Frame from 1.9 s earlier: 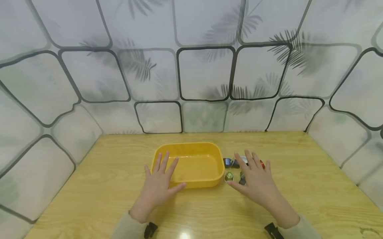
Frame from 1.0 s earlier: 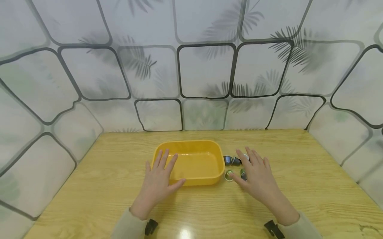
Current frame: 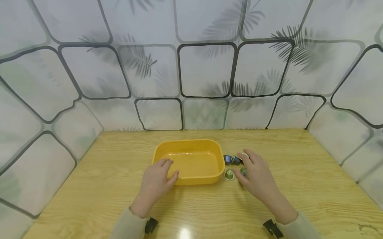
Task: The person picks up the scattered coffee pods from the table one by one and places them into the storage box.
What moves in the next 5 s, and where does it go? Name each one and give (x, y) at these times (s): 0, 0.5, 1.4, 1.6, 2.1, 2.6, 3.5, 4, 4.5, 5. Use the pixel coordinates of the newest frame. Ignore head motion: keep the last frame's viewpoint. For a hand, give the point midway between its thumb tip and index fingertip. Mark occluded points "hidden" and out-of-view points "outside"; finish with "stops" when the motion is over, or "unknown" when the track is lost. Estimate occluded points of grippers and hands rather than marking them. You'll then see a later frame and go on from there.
left hand: (176, 166) (166, 160) (154, 170) (155, 169) (156, 169) (156, 168) (161, 169) (167, 177) (167, 181) (168, 181)
right hand: (235, 162) (230, 162) (223, 164) (220, 165) (221, 165) (221, 167) (221, 166) (223, 164) (226, 160) (229, 160)

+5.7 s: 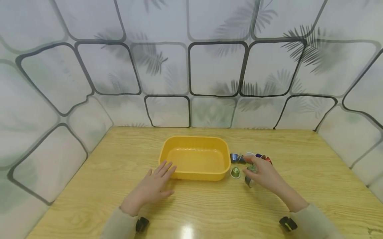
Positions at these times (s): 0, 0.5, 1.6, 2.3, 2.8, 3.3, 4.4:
gray-green coffee pod: (251, 169) (251, 169) (251, 169) (249, 171) (249, 173) (248, 174) (249, 162)
right hand: (242, 164) (244, 167) (245, 173) (245, 170) (245, 171) (246, 173) (247, 159)

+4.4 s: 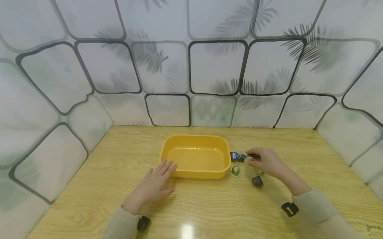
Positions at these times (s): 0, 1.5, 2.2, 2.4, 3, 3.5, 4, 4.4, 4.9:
gray-green coffee pod: (250, 160) (226, 157) (215, 156) (214, 157) (213, 163) (215, 169) stops
right hand: (247, 157) (222, 155) (211, 155) (211, 155) (211, 156) (212, 156) (217, 155) (227, 157) (240, 162)

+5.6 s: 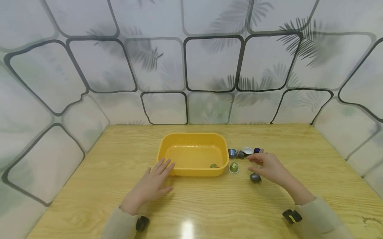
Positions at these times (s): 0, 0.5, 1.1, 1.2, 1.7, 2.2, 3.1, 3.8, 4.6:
dark gray coffee pod: (256, 178) (256, 178) (256, 178) (256, 178) (255, 176) (255, 178) (255, 178) (252, 169) (249, 160)
right hand: (247, 163) (247, 165) (248, 170) (248, 172) (249, 175) (251, 177) (252, 179) (248, 169) (246, 160)

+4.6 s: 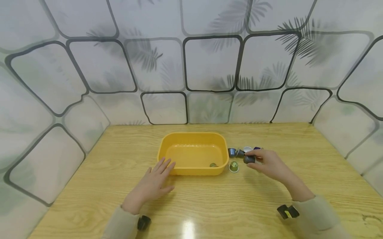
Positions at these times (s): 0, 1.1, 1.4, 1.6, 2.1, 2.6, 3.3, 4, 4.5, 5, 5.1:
dark gray coffee pod: (249, 159) (233, 150) (227, 149) (224, 148) (216, 144) (212, 143) (212, 146) (209, 156) stops
right hand: (246, 159) (229, 150) (224, 149) (221, 148) (213, 145) (209, 144) (209, 147) (210, 146) (213, 148) (223, 151) (226, 152)

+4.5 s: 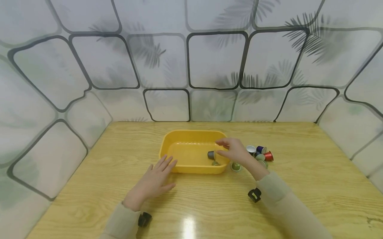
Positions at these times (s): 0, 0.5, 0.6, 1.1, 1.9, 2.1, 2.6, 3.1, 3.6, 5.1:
right hand: (216, 147) (226, 150) (228, 151) (233, 154) (235, 157) (235, 158) (233, 160) (232, 160) (231, 164) (234, 164)

